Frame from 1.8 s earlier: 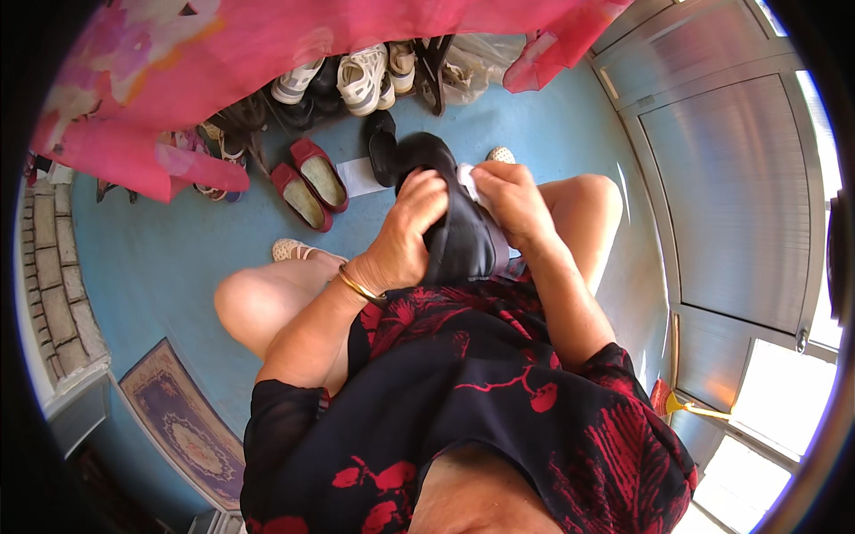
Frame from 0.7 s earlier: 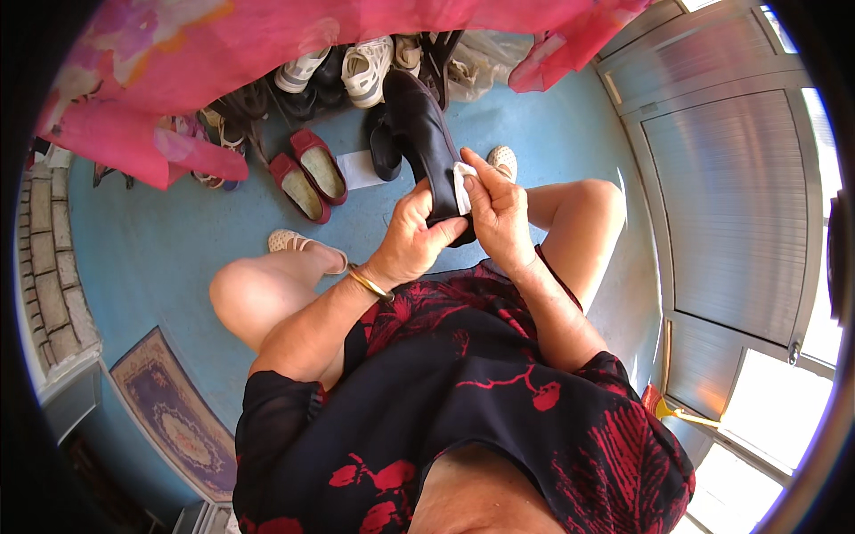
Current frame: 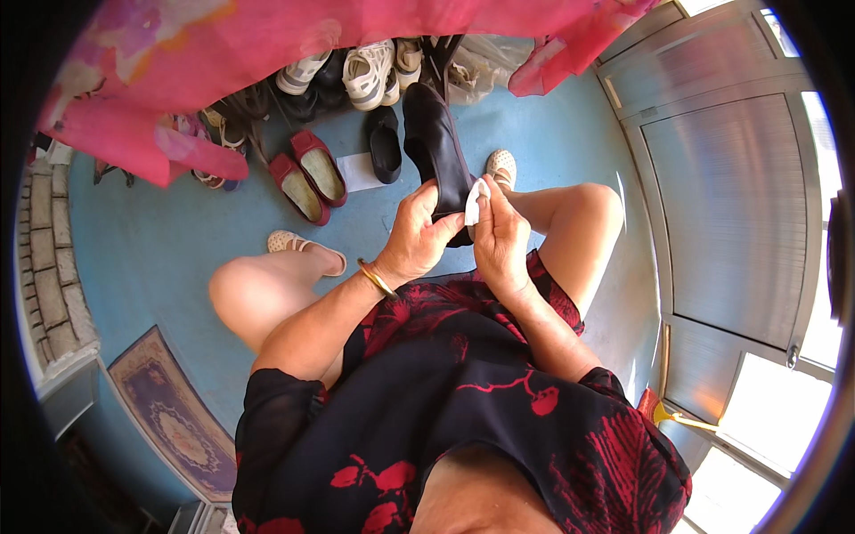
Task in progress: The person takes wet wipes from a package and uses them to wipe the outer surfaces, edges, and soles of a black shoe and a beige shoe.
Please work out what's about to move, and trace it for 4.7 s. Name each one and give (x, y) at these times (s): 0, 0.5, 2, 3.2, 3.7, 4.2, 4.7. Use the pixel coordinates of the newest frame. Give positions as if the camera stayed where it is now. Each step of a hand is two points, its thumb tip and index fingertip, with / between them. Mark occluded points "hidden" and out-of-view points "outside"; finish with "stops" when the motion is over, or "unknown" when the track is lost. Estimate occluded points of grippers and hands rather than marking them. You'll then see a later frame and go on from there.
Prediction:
black leather shoe: (437, 158) (437, 188) (389, 159) (463, 140) (411, 155) (409, 160) (407, 149)
white wet wipe: (476, 202) (487, 215) (464, 232) hidden (435, 215) (482, 150) (479, 142)
left hand: (466, 214)/(470, 190) (410, 157)/(432, 150) (328, 116)/(348, 104) (471, 243)/(479, 199) (405, 142)/(413, 134) stops
right hand: (483, 201)/(488, 179) (496, 205)/(501, 169) (469, 241)/(471, 210) (495, 212)/(464, 183) (427, 218)/(421, 209) (465, 114)/(448, 122) (463, 114)/(447, 119)

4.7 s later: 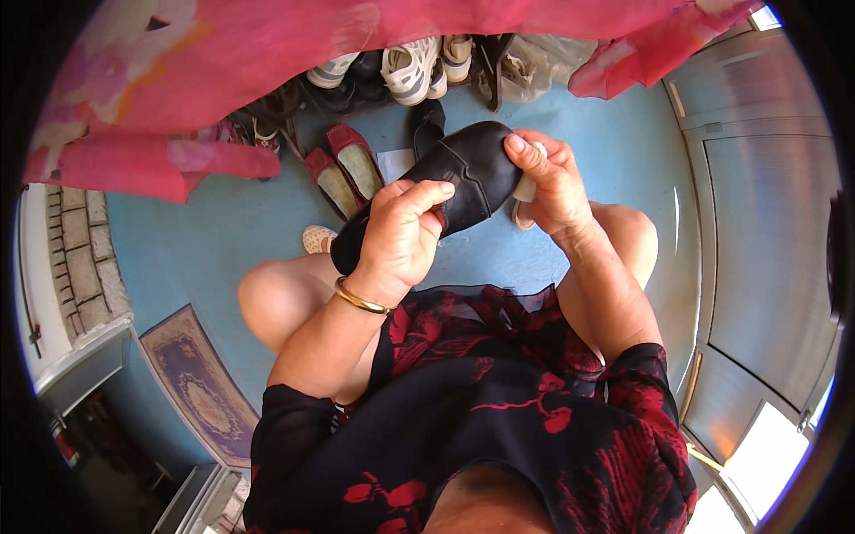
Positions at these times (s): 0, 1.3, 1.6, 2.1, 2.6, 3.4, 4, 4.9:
black leather shoe: (441, 187) (439, 165) (450, 152) (433, 168) (428, 154) (433, 134) (427, 153) (381, 197)
white wet wipe: (529, 176) (464, 188) (452, 181) (460, 210) (433, 196) (486, 155) (501, 157) (463, 178)
left hand: (444, 184)/(453, 171) (423, 152)/(445, 150) (432, 164)/(453, 167) (405, 148)/(419, 156) (390, 136)/(409, 138) (403, 130)/(419, 133) (445, 156)/(432, 176) (467, 178)/(463, 176)
right hand: (511, 141)/(493, 143) (490, 189)/(478, 174) (473, 174)/(463, 156) (486, 215)/(472, 202) (460, 212)/(447, 190) (512, 156)/(521, 120) (509, 151)/(515, 113) (482, 173)/(461, 129)

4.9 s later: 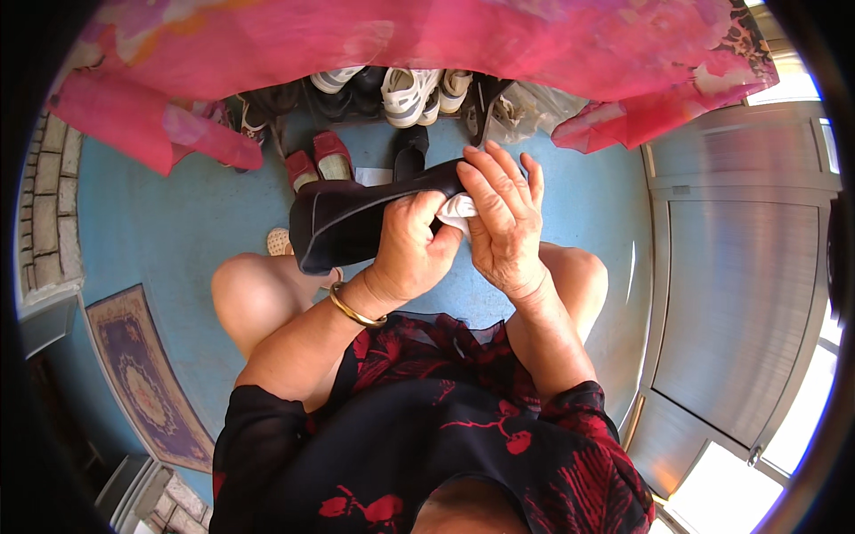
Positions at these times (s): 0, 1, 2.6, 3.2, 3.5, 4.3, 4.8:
black leather shoe: (374, 214) (375, 254) (385, 245) (369, 211) (403, 195) (437, 189) (439, 213)
white wet wipe: (457, 210) (465, 202) (482, 210) (484, 196) (468, 201) (453, 199) (494, 160)
left hand: (460, 210)/(457, 207) (462, 265)/(458, 223) (458, 243)/(464, 224) (445, 216)/(465, 204) (445, 204)/(449, 194) (411, 171)/(450, 166) (414, 185)/(461, 174)
right hand: (474, 208)/(466, 164) (469, 208)/(459, 170) (484, 210)/(478, 199) (495, 200)/(493, 180) (474, 221)/(477, 199) (460, 227)/(454, 214) (484, 192)/(484, 169)

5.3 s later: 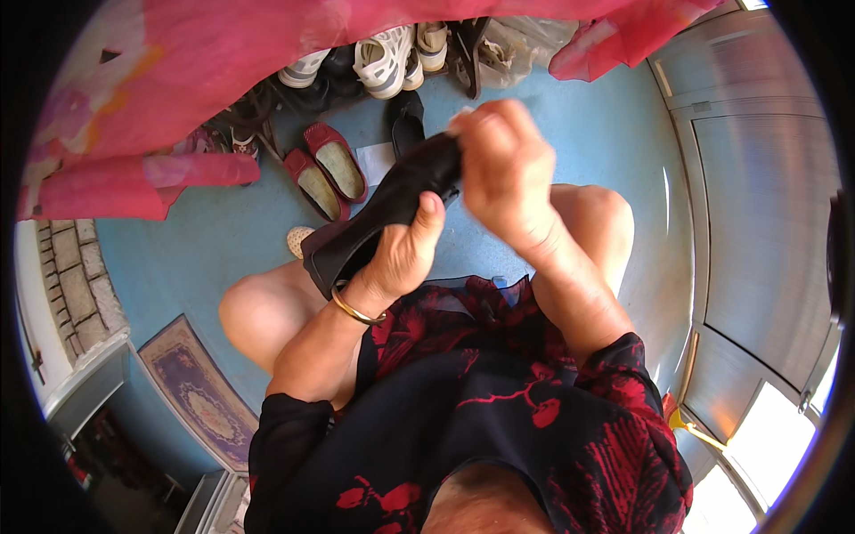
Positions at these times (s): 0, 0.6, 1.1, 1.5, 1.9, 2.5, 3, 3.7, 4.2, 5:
black leather shoe: (385, 211) (395, 199) (408, 165) (405, 171) (414, 179) (403, 161) (388, 187) (392, 176) (374, 195) (392, 138)
white wet wipe: (457, 124) (462, 116) (461, 148) (463, 154) (468, 141) (431, 206) (433, 224) (441, 267) (453, 221) (452, 165)
left hand: (444, 204)/(456, 140) (439, 221)/(454, 132) (297, 164)/(425, 126) (304, 163)/(427, 128) (340, 171)/(439, 135) (281, 153)/(400, 116) (342, 152)/(419, 138) (404, 167)/(418, 159) (492, 258)/(498, 245) (452, 216)/(462, 203)
right hand: (474, 147)/(460, 125) (474, 144)/(453, 131) (468, 164)/(455, 151) (467, 172)/(458, 160) (467, 174)/(452, 154) (430, 228)/(418, 212) (433, 244)/(423, 229) (428, 237)/(434, 239) (443, 205)/(444, 206) (441, 150)/(445, 150)

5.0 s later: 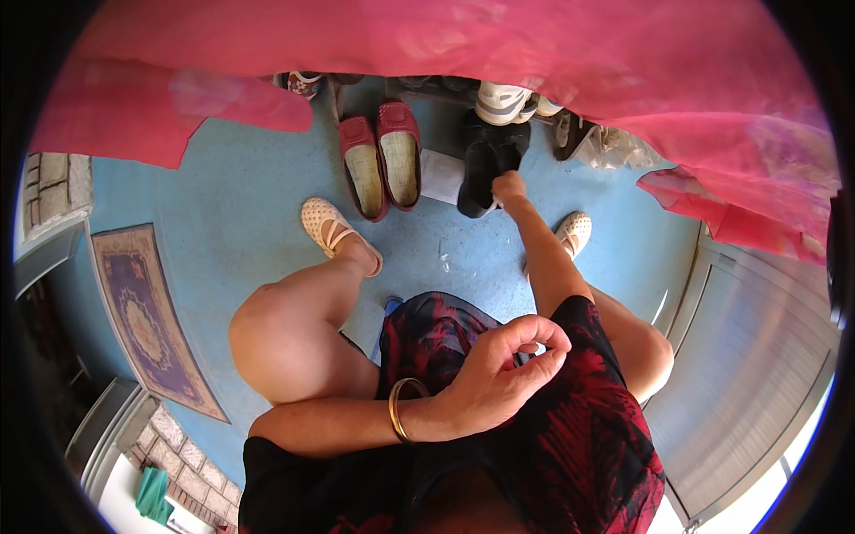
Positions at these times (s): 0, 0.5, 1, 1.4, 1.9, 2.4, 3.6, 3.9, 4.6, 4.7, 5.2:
black leather shoe: (510, 144) (530, 157) (525, 218) (554, 390) (538, 456) (562, 508) outside outside (428, 427) (448, 439) (554, 437)
white wet wipe: (496, 203) hidden hidden hidden hidden hidden (526, 327) (522, 320) (528, 284) (476, 357) (697, 212)
left hand: (559, 358)/(569, 345) (552, 353)/(564, 341) (549, 334)/(555, 334) (529, 286)/(528, 265) (531, 277)/(539, 267) (525, 297)/(557, 285) (525, 377)/(546, 319) (534, 365)/(553, 295) (507, 287)/(514, 216) (513, 291)/(524, 220) (544, 292)/(595, 231)
right hand: (493, 183)/(495, 183) (496, 184)/(507, 185) (520, 219)/(525, 222) (499, 342)/(502, 344) (447, 366)/(444, 362) (419, 361)/(418, 350) (521, 339)/(530, 301) (513, 337)/(522, 300) (522, 317)/(519, 261) (503, 352)/(490, 307) (695, 241)/(692, 199)

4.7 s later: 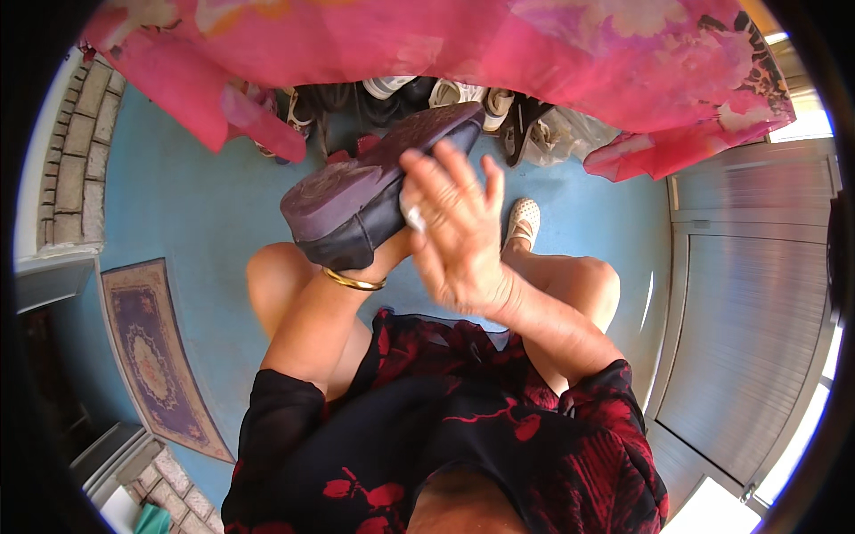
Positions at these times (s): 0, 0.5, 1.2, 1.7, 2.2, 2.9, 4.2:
black leather shoe: (374, 187) (401, 169) (442, 148) (422, 161) (437, 174) (405, 191) (452, 130)
white wet wipe: (415, 218) (564, 109) (485, 126) (469, 138) (510, 117) (500, 122) (452, 152)
left hand: (451, 205)/(446, 150) (472, 197)/(485, 135) (433, 167)/(478, 163) (439, 202)/(471, 176) (481, 230)/(504, 161) (485, 264)/(492, 165) (364, 117)/(464, 122)
right hand: (436, 215)/(414, 171) (569, 125)/(562, 106) (466, 161)/(493, 109) (483, 150)/(505, 104) (528, 135)/(526, 109) (504, 151)/(505, 119) (474, 177)/(497, 125)

